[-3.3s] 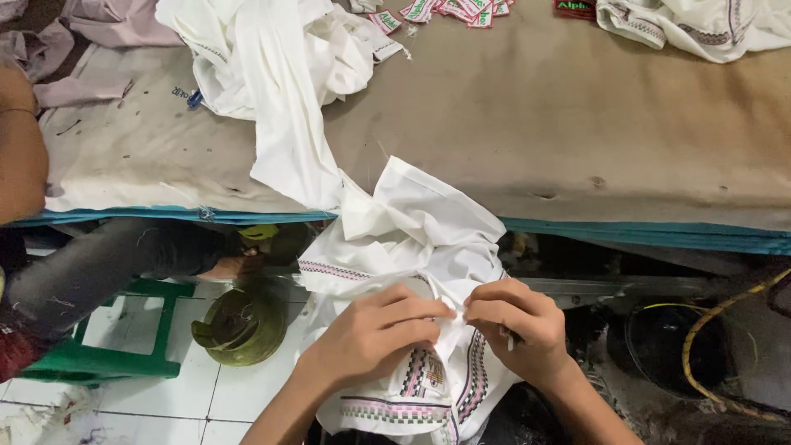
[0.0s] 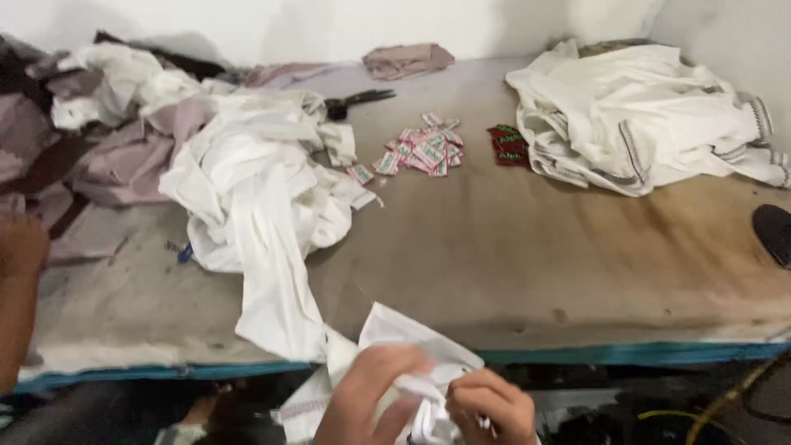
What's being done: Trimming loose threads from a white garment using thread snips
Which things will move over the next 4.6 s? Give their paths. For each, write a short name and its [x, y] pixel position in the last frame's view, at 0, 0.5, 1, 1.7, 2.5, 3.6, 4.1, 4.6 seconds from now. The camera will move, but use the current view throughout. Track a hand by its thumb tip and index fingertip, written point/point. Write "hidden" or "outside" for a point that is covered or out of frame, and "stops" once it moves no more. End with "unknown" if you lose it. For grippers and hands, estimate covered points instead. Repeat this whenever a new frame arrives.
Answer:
white garment with patterned trim: [402, 383] outside outside [378, 395] outside outside outside outside
red thread snips: [484, 424] [455, 301] [458, 313] stops
left hand: [90, 249]/[92, 251] [393, 390]/[391, 401] [383, 396]/[379, 405] [337, 417]/[354, 412] [318, 418]/[322, 427] outside [265, 429]/[270, 436] outside
right hand: [448, 403]/[449, 410] [457, 309]/[462, 279] [433, 414]/[423, 408] [474, 375]/[470, 374] [520, 444]/[520, 439] outside/[515, 444] outside outside

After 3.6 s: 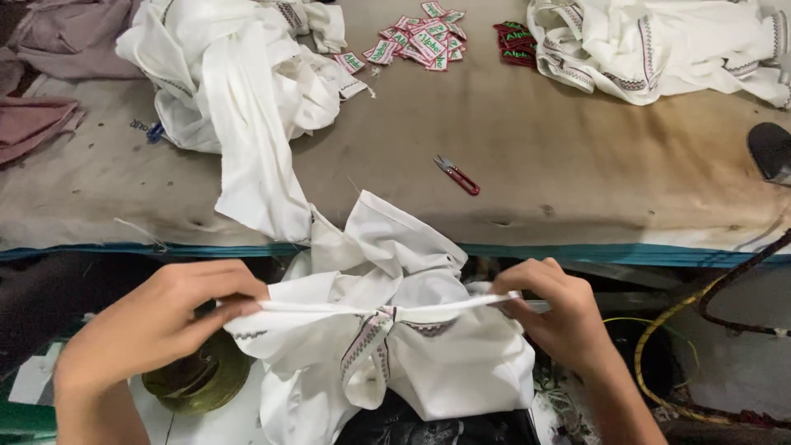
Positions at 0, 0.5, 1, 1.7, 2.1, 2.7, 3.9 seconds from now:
white garment with patterned trim: [386, 324] [383, 326] [369, 324] [369, 326] [368, 333] [367, 314] [377, 323]
left hand: [255, 305]/[266, 305] [251, 266]/[257, 275] [213, 273]/[237, 275] [415, 321]/[429, 317] [421, 328]/[429, 327] [425, 314]/[428, 328] [431, 315]/[435, 324]
right hand: [501, 297]/[502, 287] [518, 307]/[511, 297] [540, 319]/[536, 285] [451, 314]/[443, 319] [441, 330]/[441, 331] [450, 346]/[428, 332] [445, 322]/[437, 317]

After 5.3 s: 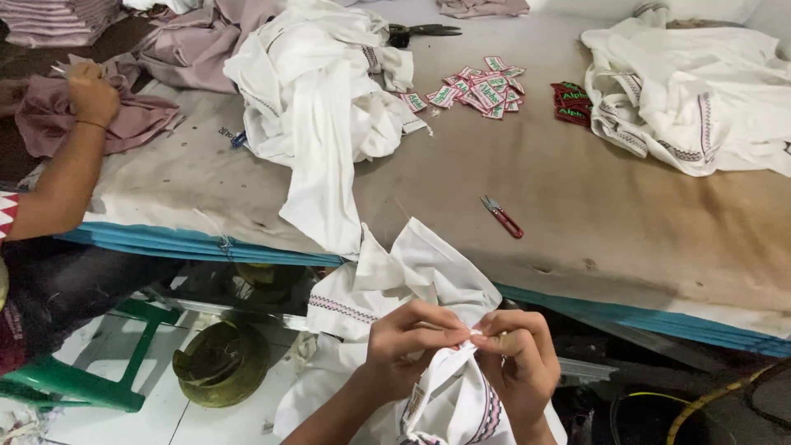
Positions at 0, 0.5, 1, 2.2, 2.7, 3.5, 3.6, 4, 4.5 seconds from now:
white garment with patterned trim: [414, 346] [420, 335] [414, 319] [429, 366] [432, 373] [457, 379] [457, 379] [461, 371] [463, 359]
red thread snips: [503, 218] [503, 218] [503, 218] [503, 218] [503, 218] [503, 218] [503, 218] [500, 217] [513, 260]
left hand: [455, 345]/[463, 337] [442, 331]/[454, 336] [436, 332]/[443, 334] [375, 326]/[374, 325] [388, 324]/[404, 325] [496, 326]/[495, 324] [495, 319]/[493, 320] [492, 309]/[485, 311] [487, 298]/[481, 299]
right hand: [476, 333]/[477, 345] [468, 344]/[458, 346] [466, 352]/[465, 356] [525, 369]/[513, 354] [505, 361]/[502, 353] [506, 335]/[502, 305] [505, 317]/[499, 291] [495, 225]/[501, 209] [524, 261]/[518, 278]

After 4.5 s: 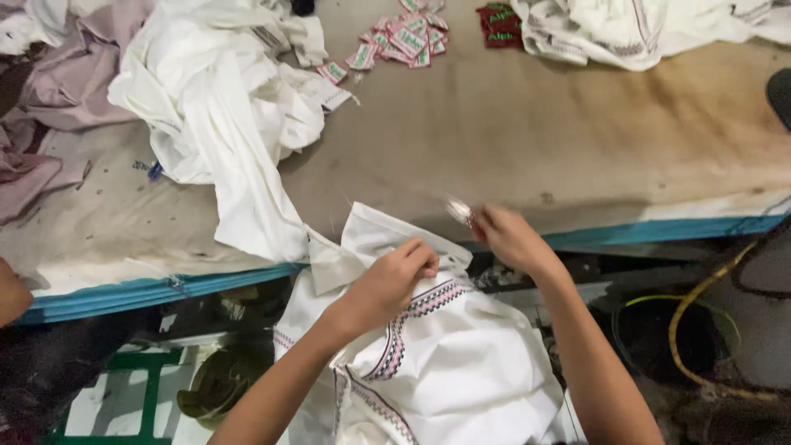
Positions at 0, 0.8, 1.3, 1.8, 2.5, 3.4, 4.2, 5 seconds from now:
white garment with patterned trim: [426, 340] [428, 338] [423, 331] [378, 274] [363, 277] [378, 316] [395, 329] [409, 334]
red thread snips: [467, 218] [463, 280] [467, 272] [441, 185] stops
left hand: [437, 271]/[431, 274] [441, 271]/[433, 273] [431, 263]/[430, 272] [418, 261]/[416, 269] [422, 270]/[417, 279] [392, 300]/[404, 294] [373, 289]/[377, 282] [355, 280]/[359, 291]
right hand: [478, 215]/[476, 234] [461, 283]/[459, 290] [469, 271]/[468, 277] [431, 218]/[427, 201] [436, 296]/[437, 289] [508, 285]/[506, 283] [513, 303]/[502, 290] [530, 257]/[520, 255]

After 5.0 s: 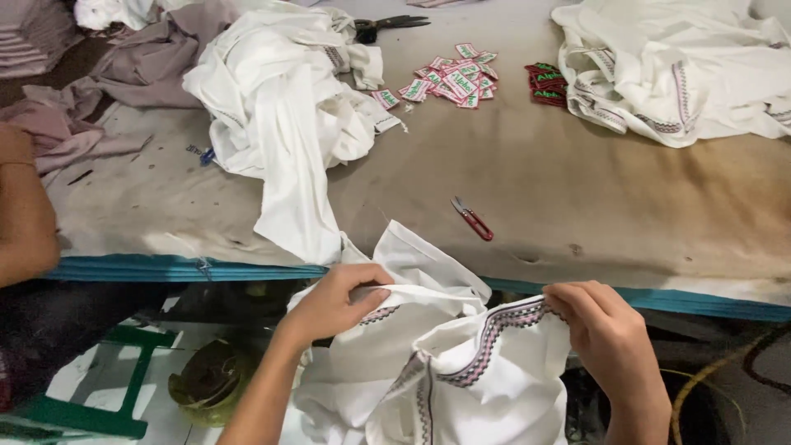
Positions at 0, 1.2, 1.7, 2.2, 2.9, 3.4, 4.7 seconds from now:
white garment with patterned trim: [433, 352] [428, 358] [410, 368] [391, 354] [397, 380] [386, 395] [394, 388]
left hand: [388, 291]/[389, 303] [430, 298]/[428, 304] [357, 326]/[383, 329] [391, 379]/[403, 387] [404, 365]/[397, 364] [413, 359]/[406, 363] [423, 376]/[421, 381]
right hand: [560, 297]/[551, 294] [556, 299]/[546, 287] [550, 374]/[534, 340] [417, 399]/[412, 404] [416, 371]/[411, 373] [434, 368]/[418, 372] [419, 377]/[418, 384]

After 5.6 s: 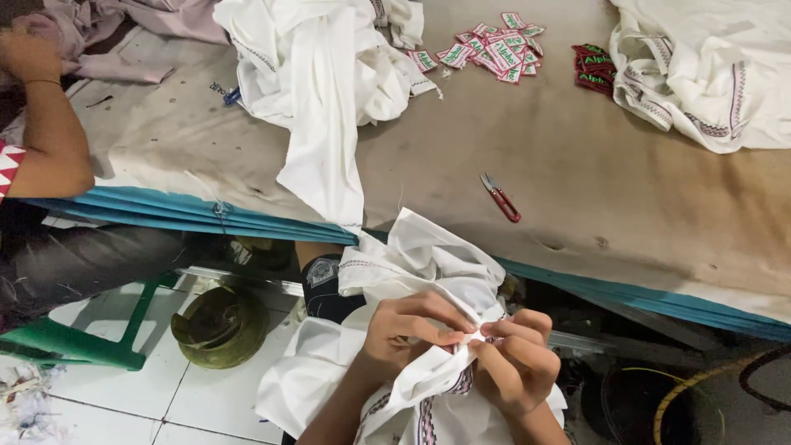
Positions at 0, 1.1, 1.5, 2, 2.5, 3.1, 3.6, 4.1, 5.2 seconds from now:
white garment with patterned trim: [414, 346] [446, 353] [450, 358] [437, 352] [441, 349] [440, 350] [440, 353] [446, 352] [438, 355]
red thread snips: [501, 198] [501, 198] [501, 198] [501, 198] [501, 198] [501, 198] [501, 198] [492, 195] [487, 297]
left hand: [455, 350]/[463, 341] [412, 389]/[399, 386] [435, 334]/[426, 338] [469, 321]/[450, 316] [450, 270]/[445, 294] [443, 286]/[447, 294] [463, 298]/[463, 289] [476, 286]/[481, 283] [476, 276]/[476, 273]
right hand: [478, 331]/[477, 339] [491, 314]/[477, 319] [491, 296]/[488, 301] [501, 278]/[493, 279] [489, 281]/[482, 282] [469, 297]/[458, 295] [477, 279]/[472, 283] [485, 204]/[498, 193] [484, 304]/[479, 291]

